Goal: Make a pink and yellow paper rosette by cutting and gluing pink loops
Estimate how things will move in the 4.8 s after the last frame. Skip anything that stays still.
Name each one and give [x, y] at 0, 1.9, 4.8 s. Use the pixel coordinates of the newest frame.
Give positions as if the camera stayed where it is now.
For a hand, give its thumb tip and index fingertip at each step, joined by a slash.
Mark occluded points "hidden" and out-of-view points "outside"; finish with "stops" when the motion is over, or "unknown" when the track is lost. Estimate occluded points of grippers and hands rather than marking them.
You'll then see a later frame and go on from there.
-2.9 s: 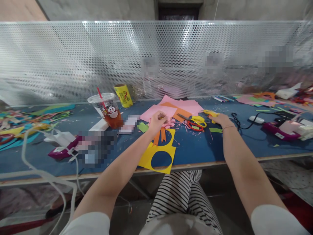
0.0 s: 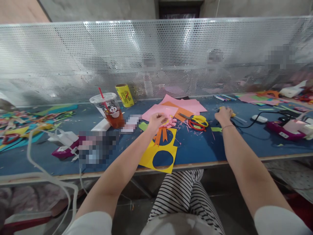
pink and yellow paper rosette: [166, 121] [166, 122] [172, 117]
left hand: [168, 115]/[165, 117] [159, 120]/[156, 116] unknown
right hand: [215, 111]/[215, 108] [180, 115]/[182, 117] [196, 104]/[197, 105]

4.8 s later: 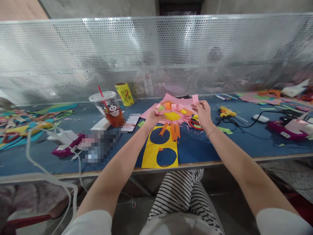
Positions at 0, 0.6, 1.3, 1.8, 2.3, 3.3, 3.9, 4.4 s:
pink and yellow paper rosette: [173, 116] [170, 110] [171, 112] [173, 114] stops
right hand: [196, 103]/[197, 104] [192, 111]/[186, 108] [187, 115]/[181, 113] [190, 109]/[186, 103] [189, 110]/[185, 104] [192, 110]/[188, 109] [186, 113]/[188, 109] [185, 113]/[186, 109]

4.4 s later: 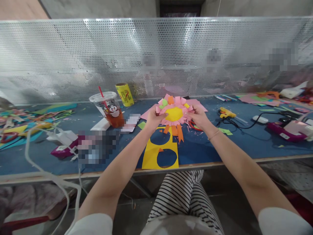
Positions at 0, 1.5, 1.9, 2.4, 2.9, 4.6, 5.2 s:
pink and yellow paper rosette: [174, 114] [168, 105] [171, 110] [173, 113] [173, 114] [174, 133] [174, 133]
red-handled scissors: [195, 125] [195, 125] [195, 125] [195, 125] [195, 125] [194, 121] [194, 114]
large pink paper sheet: [147, 114] [147, 114] [147, 114] [147, 114] [147, 114] [159, 112] [159, 110]
right hand: [185, 114]/[186, 110] [195, 105]/[193, 100] [189, 109]/[185, 110] [187, 113]/[187, 111] [187, 113]/[187, 112] [194, 122]/[195, 121] [191, 112]/[194, 114]

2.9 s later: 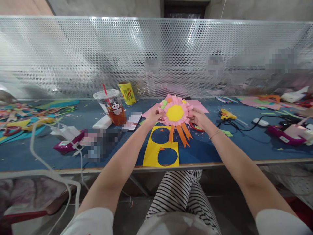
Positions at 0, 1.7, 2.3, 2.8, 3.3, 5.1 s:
pink and yellow paper rosette: [175, 114] [175, 132] stops
red-handled scissors: [196, 127] [195, 122] [196, 114] [199, 110] hidden [192, 115]
large pink paper sheet: [149, 113] [161, 112] [161, 109] [177, 114] [177, 105] [157, 84]
left hand: [167, 112]/[165, 111] [161, 122]/[161, 121] [157, 116]/[158, 114] [176, 125]/[180, 122] [167, 117]/[164, 114] [152, 105]/[153, 104]
right hand: [189, 113]/[189, 112] [195, 122]/[196, 122] [193, 113]/[196, 114] [189, 110]/[189, 114] unknown

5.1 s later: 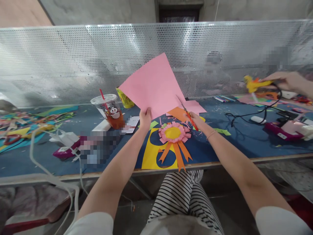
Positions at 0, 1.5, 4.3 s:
large pink paper sheet: [153, 87] [153, 87] [161, 95]

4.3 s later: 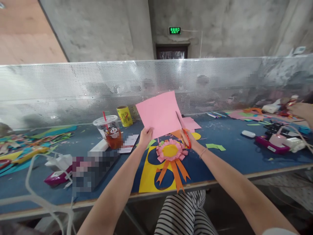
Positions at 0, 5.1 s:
large pink paper sheet: [159, 114] [174, 115]
left hand: [153, 128]/[152, 126] [170, 125]/[169, 126]
right hand: [180, 129]/[181, 136] [184, 131]/[183, 127]

